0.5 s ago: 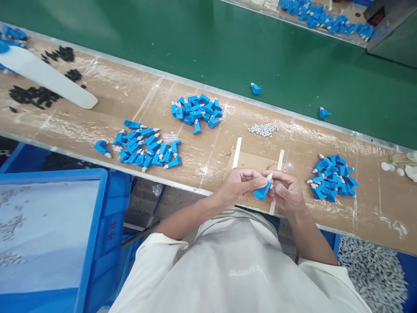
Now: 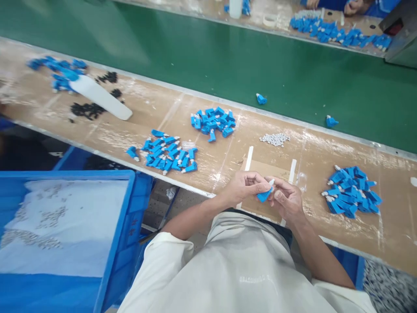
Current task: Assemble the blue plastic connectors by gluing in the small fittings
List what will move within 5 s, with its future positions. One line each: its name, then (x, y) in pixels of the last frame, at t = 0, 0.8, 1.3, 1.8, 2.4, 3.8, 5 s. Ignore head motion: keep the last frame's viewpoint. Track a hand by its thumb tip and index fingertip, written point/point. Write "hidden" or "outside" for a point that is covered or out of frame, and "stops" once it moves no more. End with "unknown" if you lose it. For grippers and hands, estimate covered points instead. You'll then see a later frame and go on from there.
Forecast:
blue plastic connector: (261, 99) (261, 99) (291, 72) hidden (293, 191) (256, 184) (261, 190)
blue plastic connector: (331, 122) (331, 122) (331, 122) (332, 150) (332, 162) stops
left hand: (270, 180)/(262, 186) (240, 87)/(236, 89) (256, 102)/(258, 98) (268, 135)/(266, 128) (259, 170)/(258, 159) (250, 178)/(250, 169) (259, 183)/(262, 181)
right hand: (277, 192)/(266, 182) (315, 192)/(308, 191) (319, 135)/(315, 134) unknown

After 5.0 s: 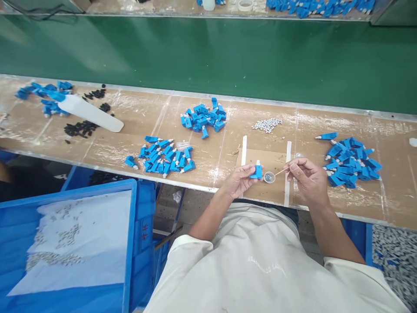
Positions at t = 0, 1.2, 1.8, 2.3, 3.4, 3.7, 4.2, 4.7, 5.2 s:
thin wooden glue stick: (283, 171) (272, 169) (277, 172) hidden hidden hidden hidden hidden hidden
small grey fitting: hidden hidden hidden hidden hidden (281, 154) (282, 161) (276, 163) (262, 169)
right hand: (290, 165)/(287, 167) (270, 173)/(264, 175) (278, 174)/(272, 173) (275, 137)/(271, 138) (279, 139)/(282, 143) (284, 155)/(280, 152) (283, 162)/(279, 158) (276, 166)/(275, 161) (263, 171)/(265, 171)

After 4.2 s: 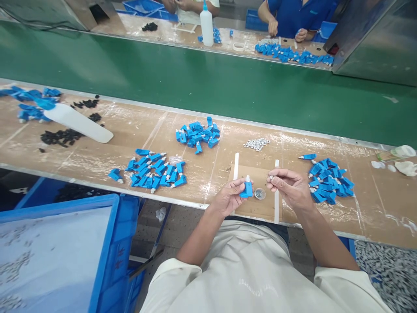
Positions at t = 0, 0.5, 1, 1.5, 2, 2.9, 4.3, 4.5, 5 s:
blue plastic connector: (247, 189) (245, 189) (247, 191) (246, 191) (247, 191) (255, 193) hidden hidden hidden
blue plastic connector: (308, 156) (308, 156) (308, 156) (308, 156) (308, 156) (308, 156) (307, 159) (296, 158) (244, 178)
small grey fitting: (270, 178) (265, 180) (252, 185) hidden hidden hidden hidden hidden hidden
left hand: (246, 186)/(249, 182) (245, 187)/(248, 185) (246, 188)/(250, 183) (246, 189)/(250, 183) (249, 188)/(251, 184) (257, 189)/(249, 186) (238, 180)/(239, 181) (255, 185)/(253, 181) (245, 172)/(245, 167)
right hand: (271, 180)/(267, 175) (265, 183)/(264, 178) (254, 187)/(255, 187) (249, 188)/(251, 189) (249, 190)/(254, 189) (259, 191)/(256, 192) (305, 161)/(302, 161) (291, 162)/(290, 155) (272, 187)/(274, 173)

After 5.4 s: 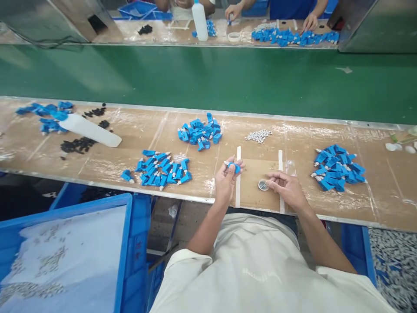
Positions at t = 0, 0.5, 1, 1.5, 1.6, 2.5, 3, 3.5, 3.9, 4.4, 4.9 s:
blue plastic connector: (235, 168) (235, 168) (236, 170) (256, 184) (258, 186) (257, 188) (248, 182) (229, 178) (228, 178) (231, 179) (248, 177)
thin wooden glue stick: hidden (271, 184) (272, 182) (277, 178) (277, 178) (273, 176) (274, 177) hidden hidden hidden hidden
small grey fitting: hidden hidden hidden hidden hidden hidden hidden hidden hidden (264, 141) (259, 168)
left hand: (235, 163)/(234, 158) (236, 164)/(235, 160) (237, 168)/(235, 167) (257, 180)/(258, 179) (259, 181)/(258, 181) (259, 183)/(259, 184) (248, 178)/(249, 179) (226, 175)/(227, 174) (226, 175)/(229, 174) (228, 176)/(231, 174) (247, 172)/(247, 169)
right hand: (265, 181)/(265, 178) (270, 181)/(263, 183) (270, 178)/(270, 185) (281, 173)/(279, 176) (283, 173)/(281, 175) (273, 181)/(268, 181) (276, 177)/(273, 176) (270, 150)/(266, 149) (262, 143)/(260, 145) (259, 144)/(262, 149) (257, 169)/(259, 171)

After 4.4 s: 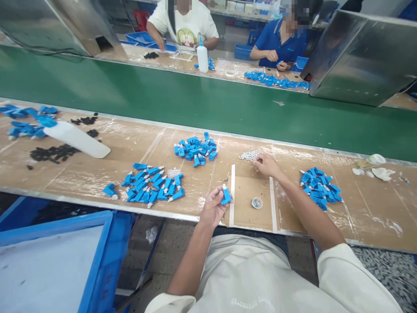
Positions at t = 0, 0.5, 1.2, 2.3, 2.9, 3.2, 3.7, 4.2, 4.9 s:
blue plastic connector: (226, 196) (244, 194) (242, 193) hidden hidden hidden hidden hidden hidden
blue plastic connector: hidden hidden hidden hidden hidden (309, 173) (302, 179) (292, 180) (287, 202)
small grey fitting: (255, 161) (254, 185) hidden hidden hidden hidden hidden hidden hidden
left hand: (224, 192)/(224, 190) (243, 189)/(241, 186) (243, 189)/(240, 186) (192, 144)/(190, 142) (227, 183)/(224, 182) (243, 194)/(240, 193) (248, 193)/(246, 195) (278, 199)/(272, 192) (284, 204)/(276, 200)
right hand: (250, 163)/(253, 168) (253, 186)/(253, 189) (244, 188)/(247, 190) (268, 185)/(264, 181) (320, 171)/(319, 169) (304, 173)/(302, 171) (301, 180)/(294, 178) (292, 181)/(284, 172) (295, 221)/(292, 201)

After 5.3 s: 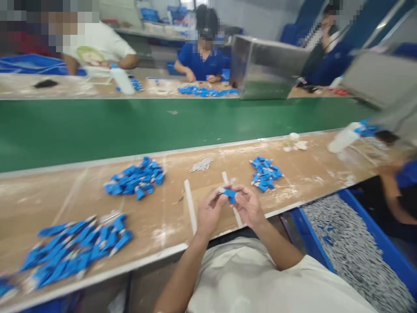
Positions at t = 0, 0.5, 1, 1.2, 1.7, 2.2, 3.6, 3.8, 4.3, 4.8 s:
blue plastic connector: (229, 195) (225, 193) (224, 199) (195, 207) (174, 204) (178, 207) (204, 209) (204, 209) (203, 209) (201, 210)
left hand: (227, 197)/(229, 193) (219, 196)/(227, 189) (221, 199)/(222, 195) (197, 203)/(197, 197) (170, 202)/(176, 197) (175, 204)/(179, 200) (201, 203)/(207, 207) stops
right hand: (233, 198)/(230, 193) (226, 201)/(231, 191) (229, 203)/(225, 200) (226, 201)/(227, 200) (209, 200)/(210, 198) (210, 205)/(209, 208) (213, 197)/(215, 197) (212, 197)/(213, 198) (210, 198)/(211, 200) (216, 191)/(218, 190)

